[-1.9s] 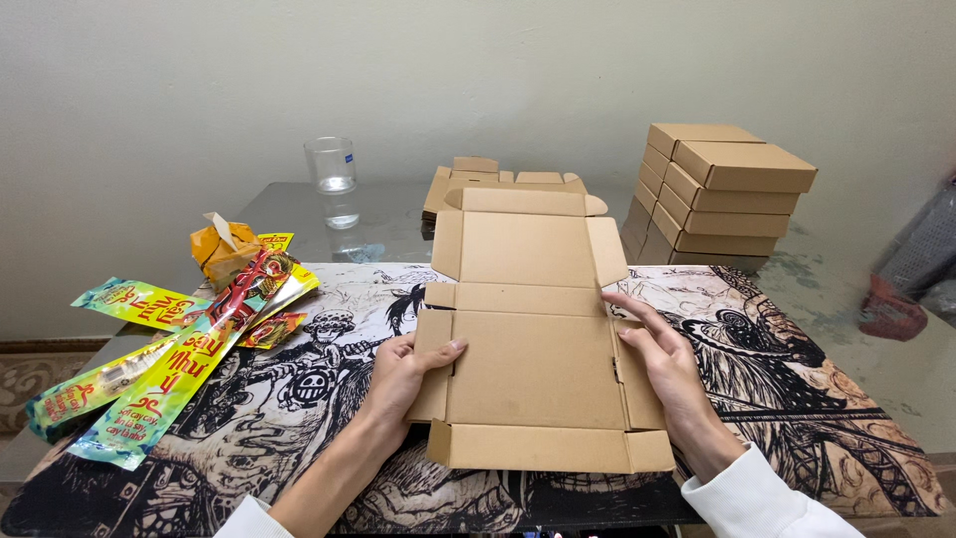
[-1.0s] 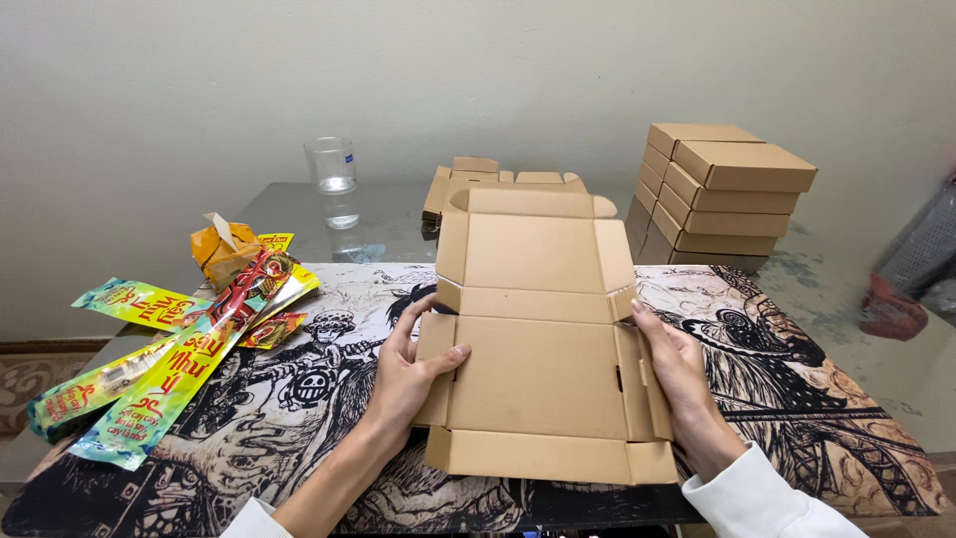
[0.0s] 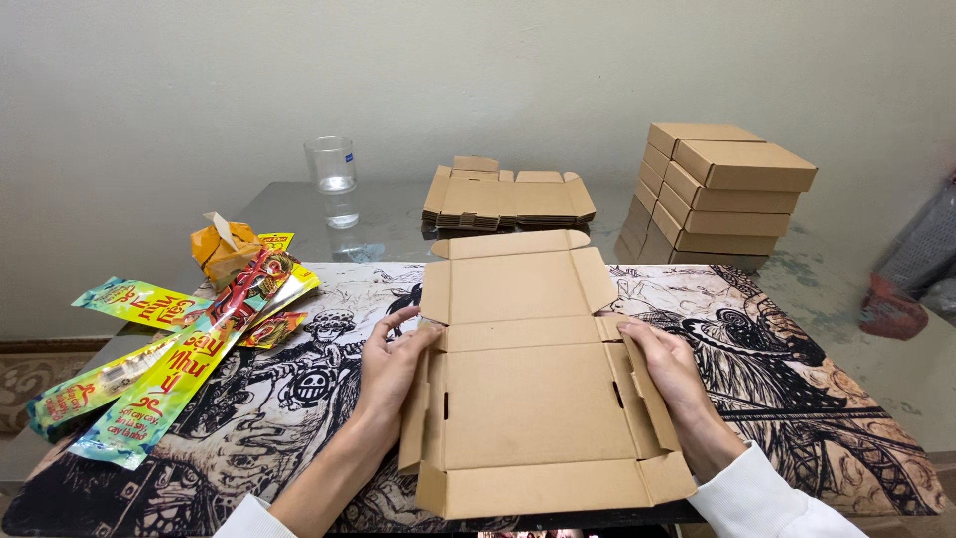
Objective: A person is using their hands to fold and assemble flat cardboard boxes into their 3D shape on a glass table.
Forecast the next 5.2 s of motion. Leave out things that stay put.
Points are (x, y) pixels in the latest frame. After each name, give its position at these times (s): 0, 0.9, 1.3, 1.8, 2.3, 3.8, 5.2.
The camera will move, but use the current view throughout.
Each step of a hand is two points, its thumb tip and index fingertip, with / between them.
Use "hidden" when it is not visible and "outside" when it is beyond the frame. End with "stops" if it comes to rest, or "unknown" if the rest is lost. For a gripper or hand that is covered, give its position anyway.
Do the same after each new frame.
brown cardboard mailer box: (530, 366) (530, 375) (530, 383) (529, 380) (532, 379) (535, 419) (531, 426)
left hand: (444, 338)/(421, 317) (445, 345)/(447, 341) (453, 348)/(453, 344) (451, 350)/(451, 345) (436, 345)/(428, 306) (431, 354)/(446, 341) (438, 356)/(450, 335)
right hand: (618, 334)/(612, 326) (623, 321)/(610, 287) (605, 336)/(587, 306) (613, 332)/(596, 311) (622, 319)/(604, 307) (621, 325)/(613, 309) (612, 347)/(597, 324)

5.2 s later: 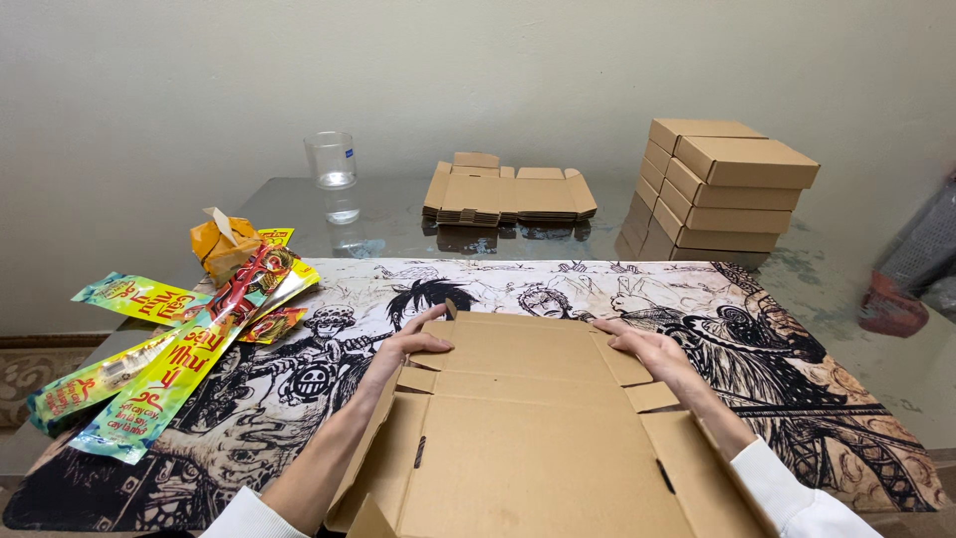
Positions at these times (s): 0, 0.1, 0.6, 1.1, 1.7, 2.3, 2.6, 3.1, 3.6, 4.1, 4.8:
brown cardboard mailer box: (530, 421) (532, 426) (535, 433) (529, 426) (529, 435) (524, 375) (515, 371) (543, 389) (515, 359) (534, 363) (538, 364)
left hand: (438, 351)/(450, 331) (440, 353)/(456, 332) (449, 377)/(467, 328) (454, 355)/(442, 316) (454, 359)/(452, 332) (404, 332)/(390, 316) (422, 331)/(415, 299) (476, 383)/(496, 333) (445, 330)/(421, 337) (496, 410)/(502, 375) (498, 367)/(486, 356)
right hand: (612, 343)/(597, 320) (611, 343)/(595, 322) (616, 340)/(600, 317) (596, 344)/(599, 302) (593, 353)/(597, 311) (690, 288)/(675, 262) (545, 395)/(526, 352) (543, 393)/(518, 367) (583, 362)/(598, 318) (572, 370)/(594, 324) (573, 366)/(598, 321)

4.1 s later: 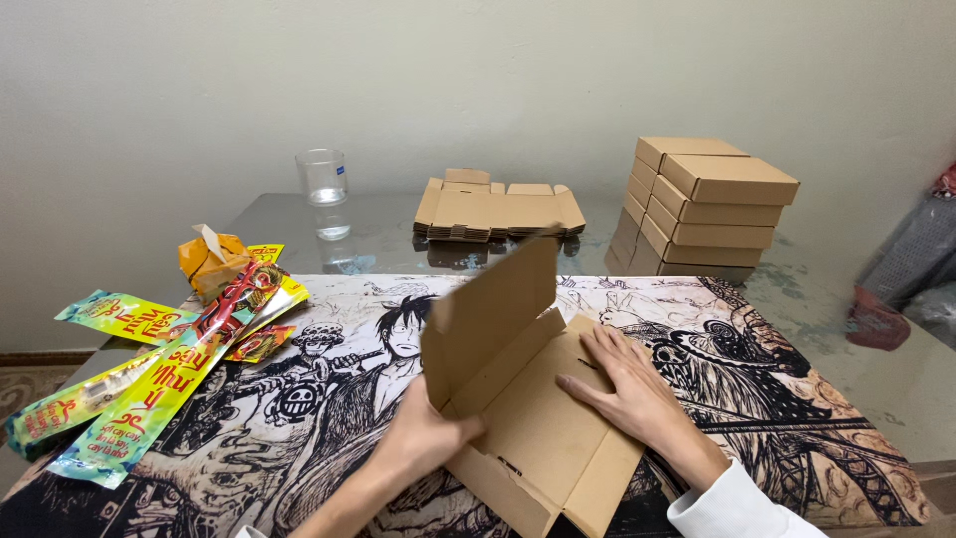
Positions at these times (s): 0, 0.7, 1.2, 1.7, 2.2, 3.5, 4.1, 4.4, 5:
brown cardboard mailer box: (523, 381) (526, 382) (447, 334) (478, 327) (516, 336) (530, 345) (532, 354) (528, 358) (483, 332)
left hand: (484, 430)/(490, 395) (485, 388)/(474, 375) (396, 353)/(418, 349) (448, 358)/(433, 350) (494, 396)/(466, 322) (509, 435)/(501, 346) (512, 417)/(495, 350) (510, 410)/(489, 351) (431, 354)/(428, 343)
right hand: (561, 388)/(583, 341) (562, 385)/(586, 339) (583, 357)/(585, 341) (580, 357)/(588, 313) (581, 359)/(572, 322) (579, 358)/(575, 323) (591, 349)/(581, 325) (588, 342)/(578, 315) (571, 370)/(575, 326)

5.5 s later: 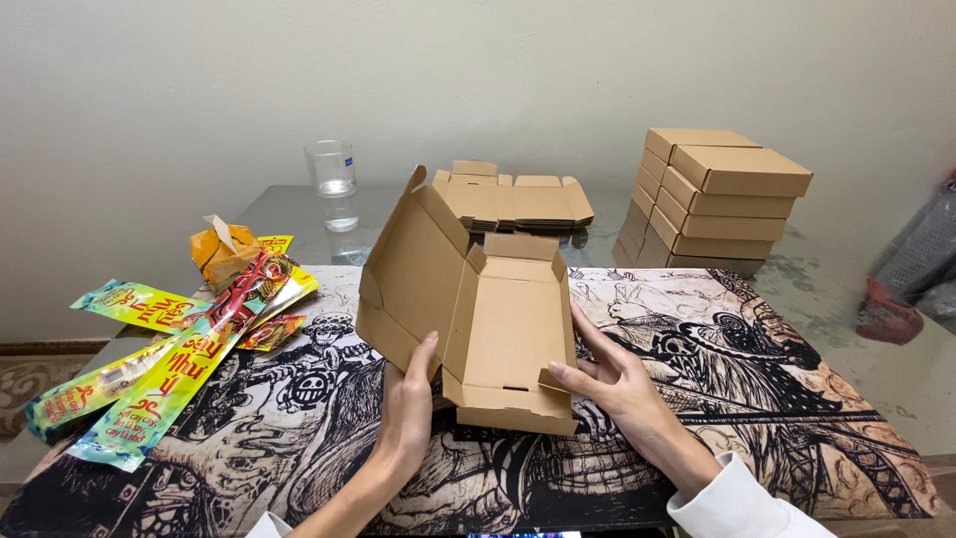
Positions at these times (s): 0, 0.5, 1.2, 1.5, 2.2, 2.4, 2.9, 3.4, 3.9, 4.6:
brown cardboard mailer box: (478, 314) (481, 291) (500, 285) (501, 285) (504, 276) (509, 270) (510, 269) (572, 278) (510, 275) (525, 273)
left hand: (428, 352)/(430, 336) (451, 348)/(435, 331) (473, 362)/(490, 359) (475, 362)/(478, 357) (473, 358)/(487, 383) (475, 370)/(487, 370) (470, 352)/(474, 391) (508, 362)/(484, 291) (487, 358)/(461, 338) (497, 354)/(499, 357)
right hand: (555, 377)/(574, 310) (572, 363)/(586, 318) (566, 370)/(584, 313) (566, 371)/(585, 311) (562, 373)/(582, 311) (562, 374)/(578, 311) (574, 362)/(585, 311) (555, 371)/(561, 338) (512, 394)/(526, 345) (523, 393)/(529, 358)

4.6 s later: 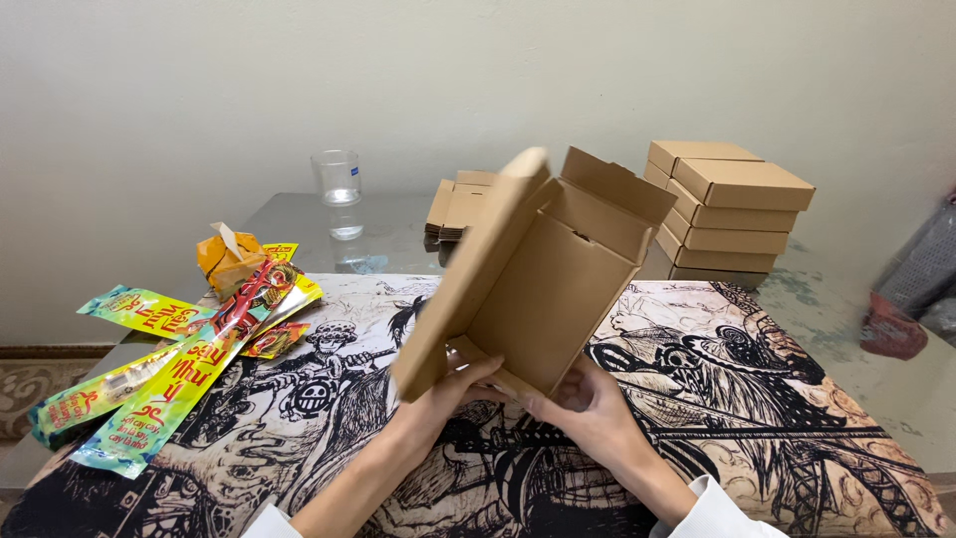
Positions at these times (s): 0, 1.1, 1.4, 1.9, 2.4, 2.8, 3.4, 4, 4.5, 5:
brown cardboard mailer box: (530, 284) (538, 324) (540, 362) (541, 361) (541, 380) (530, 387) (528, 396) (539, 338) (546, 308) (560, 305)
left hand: (502, 365)/(503, 368) (441, 333)/(449, 341) (425, 333)/(453, 339) (439, 326)/(458, 338) (450, 329)/(458, 347) (452, 327)/(449, 352) (444, 328)/(450, 348) (411, 309)/(440, 314) (515, 394)/(466, 296) (512, 391)/(500, 343)
right hand: (527, 405)/(533, 369) (646, 350)/(588, 334) (669, 375)/(618, 361) (668, 446)/(632, 427) (611, 452)/(579, 430) (576, 404)/(569, 398) (595, 394)/(586, 378) (607, 339)/(592, 310) (599, 356)/(589, 350) (604, 349)/(597, 353)

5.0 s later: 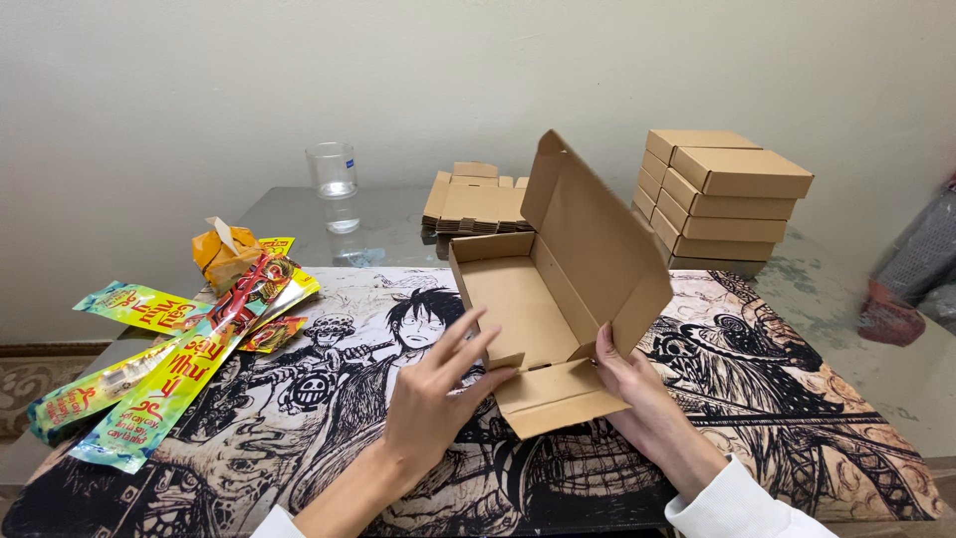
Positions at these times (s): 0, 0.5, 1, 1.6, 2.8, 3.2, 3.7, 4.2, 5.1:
brown cardboard mailer box: (556, 296) (568, 284) (570, 266) (548, 270) (627, 339) (635, 340) (639, 345) (634, 333) (640, 363)
left hand: (509, 383)/(496, 335) (461, 398)/(525, 342) (504, 380)/(504, 358) (522, 368)/(480, 295) (543, 430)/(545, 407) (542, 432)/(546, 412) (539, 432)/(540, 422) (535, 437)/(538, 424) (544, 442)/(539, 422)
right hand: (600, 340)/(593, 344) (609, 333)/(593, 324) (617, 327)/(581, 312) (580, 343)/(591, 315) (548, 374)/(540, 365) (550, 376)/(544, 371) (551, 377)/(547, 360) (554, 375)/(549, 372) (550, 379)/(549, 361)

